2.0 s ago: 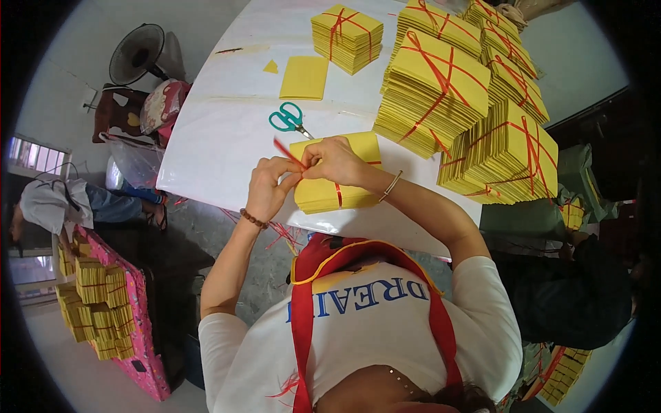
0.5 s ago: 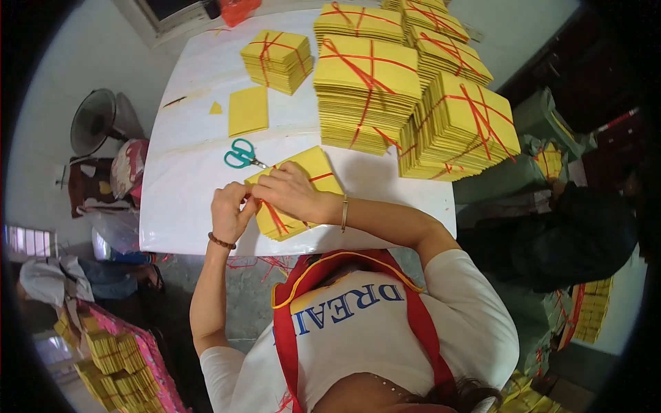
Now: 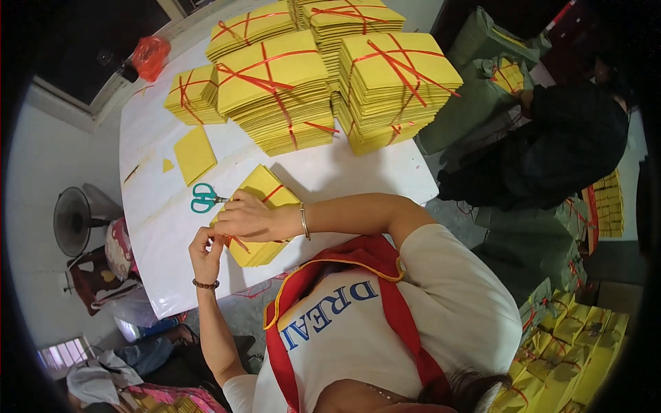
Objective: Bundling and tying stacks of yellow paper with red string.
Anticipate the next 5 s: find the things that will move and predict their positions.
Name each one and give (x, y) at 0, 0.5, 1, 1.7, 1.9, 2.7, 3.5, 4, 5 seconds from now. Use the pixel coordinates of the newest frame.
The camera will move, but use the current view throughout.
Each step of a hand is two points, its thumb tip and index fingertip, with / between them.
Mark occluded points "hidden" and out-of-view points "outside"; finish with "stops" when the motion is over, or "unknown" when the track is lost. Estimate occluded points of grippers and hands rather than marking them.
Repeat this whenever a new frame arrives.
yellow paper bundle tied with red string: (258, 217) (261, 217) (262, 214) (303, 191) (321, 199) (321, 186) (319, 176) (314, 162) (318, 160)
left hand: (221, 237)/(221, 235) (216, 240)/(216, 239) (219, 234)/(234, 215) (250, 199)/(274, 183) (248, 183)/(269, 170) (275, 170)/(264, 153) (250, 194)/(262, 170) (258, 181)/(276, 165) (293, 213)/(297, 208)
right hand: (234, 232)/(226, 230) (243, 238)/(247, 234) (299, 181)/(285, 175) (347, 180)/(337, 164) (363, 163)/(337, 157) (336, 161)/(341, 148) (368, 166)/(350, 158) (361, 158)/(345, 149) (392, 214)/(383, 209)

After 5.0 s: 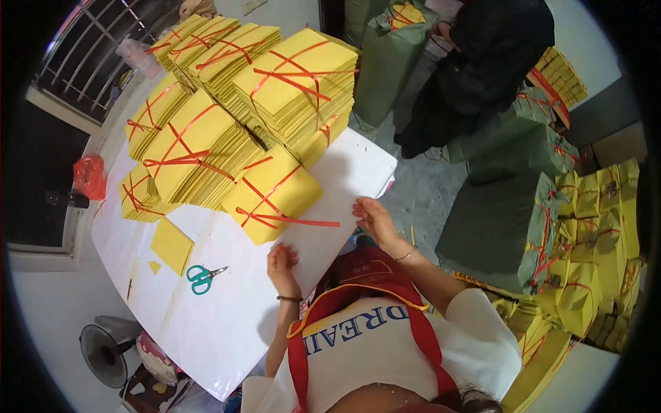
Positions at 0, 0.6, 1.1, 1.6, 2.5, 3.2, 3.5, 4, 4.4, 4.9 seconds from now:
yellow paper bundle tied with red string: (143, 194) (143, 194) (143, 194) (143, 194) (143, 194) (151, 194) (152, 195) (133, 203) (171, 266) (219, 307)
left hand: (280, 251)/(281, 245) (326, 241)/(327, 233) (364, 232)/(364, 223) (186, 270)/(183, 265) (137, 229)/(130, 226) (133, 189)/(130, 185) (131, 184)/(130, 182) (119, 196)/(119, 197) (136, 236)/(138, 241) (170, 285)/(176, 290)
right hand: (366, 204)/(357, 203) (400, 221)/(391, 217) (416, 180)/(408, 177) (373, 190)/(366, 188) (337, 220)/(338, 218) (333, 223)/(331, 218) (331, 223)/(330, 219) (336, 223)/(335, 220) (339, 219)/(332, 213) (316, 184)/(314, 187)

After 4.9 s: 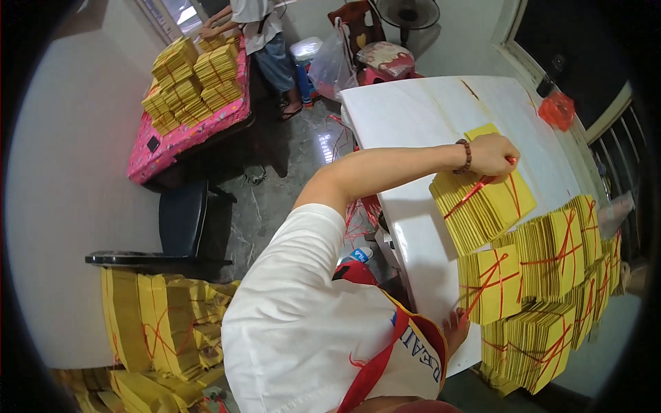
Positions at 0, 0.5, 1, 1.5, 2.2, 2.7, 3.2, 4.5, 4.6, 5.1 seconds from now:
yellow paper bundle tied with red string: (481, 202) (536, 261) (528, 284) (522, 286) (519, 281) stops
left hand: (508, 172)/(500, 171) (563, 236)/(560, 238) (553, 258)/(551, 261) (541, 267)/(545, 267) (411, 336)/(407, 348) (366, 346)/(362, 357) (317, 365)/(318, 372) (373, 370)/(374, 377) stops
right hand: (467, 315)/(462, 310) (464, 316)/(460, 309) (458, 320)/(454, 315) (443, 326)/(444, 321) (400, 322)/(402, 321) (373, 344)/(378, 344) (324, 376)/(328, 374) (372, 376)/(374, 374) (372, 376)/(374, 374) (366, 385)/(368, 383)

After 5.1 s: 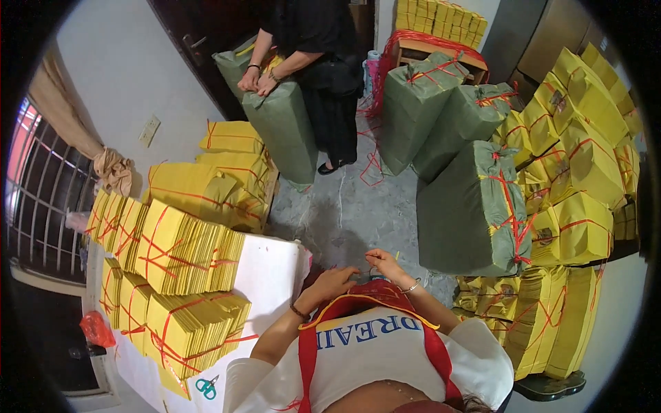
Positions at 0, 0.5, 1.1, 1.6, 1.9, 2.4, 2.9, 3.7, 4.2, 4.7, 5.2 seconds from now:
left hand: (353, 284)/(356, 272) (351, 254)/(351, 239) (301, 247)/(295, 233) (297, 248)/(294, 240) (299, 248)/(296, 241) (305, 249)/(300, 243) (307, 248)/(304, 242) (310, 244)/(302, 237) (332, 255)/(310, 251) (343, 259)/(331, 248) (344, 288)/(328, 279)
right hand: (367, 257)/(365, 255) (443, 242)/(457, 225) (474, 250)/(495, 233) (470, 245)/(490, 226) (467, 248)/(489, 232) (416, 172)/(436, 147) (342, 185)/(349, 159) (310, 209)/(297, 200) (274, 143)/(272, 108) (333, 14)/outside (323, 233)/(315, 232)

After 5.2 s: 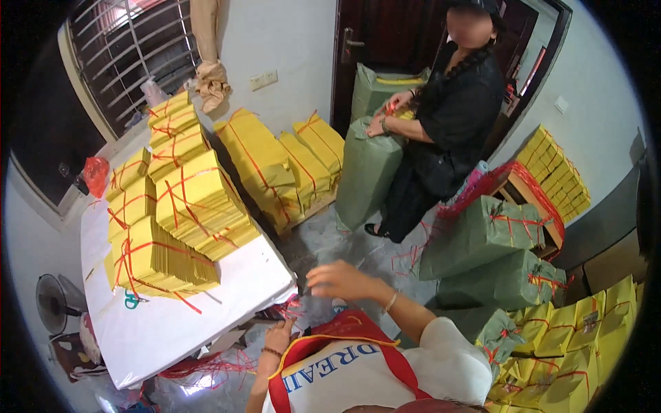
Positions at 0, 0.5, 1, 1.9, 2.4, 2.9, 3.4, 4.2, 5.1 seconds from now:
left hand: (298, 335)/(293, 319) (313, 334)/(308, 317) (314, 336)/(311, 318) (310, 321)/(311, 307) (312, 352)/(311, 339) (319, 362)/(319, 352) (353, 348)/(353, 336) (364, 340)/(363, 329) (334, 357)/(328, 349)
right hand: (315, 294)/(311, 286) (377, 202)/(370, 244) (450, 198)/(446, 162) (328, 331)/(316, 324) (324, 359)/(312, 353) (329, 369)/(312, 360) (367, 354)/(351, 340) (526, 222)/(548, 204) (335, 341)/(320, 330)

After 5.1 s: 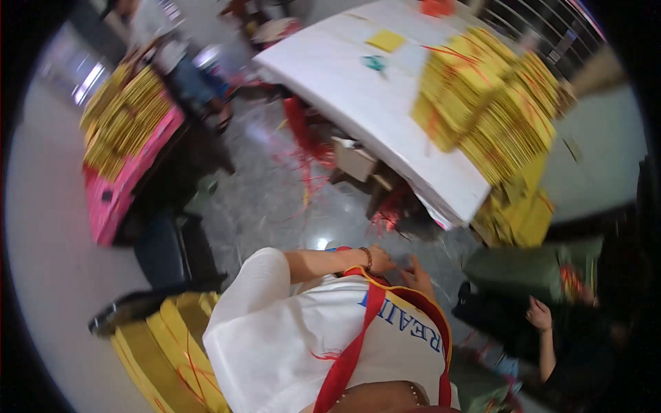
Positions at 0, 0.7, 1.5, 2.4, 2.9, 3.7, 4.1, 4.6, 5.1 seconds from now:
left hand: (382, 276)/(388, 269) (325, 245)/(326, 236) (345, 228)/(339, 219) (181, 181)/(170, 186) (181, 175)/(178, 180) (227, 195)/(209, 190) (208, 200)/(190, 199) (282, 160)/(282, 150) (366, 128)/(352, 139)
right hand: (403, 274)/(410, 257) (339, 220)/(336, 205) (344, 141)/(340, 121) (348, 122)/(355, 103) (356, 133)/(362, 113) (383, 144)/(385, 123) (395, 146)/(400, 128) (438, 166)/(445, 160) (471, 160)/(458, 159)

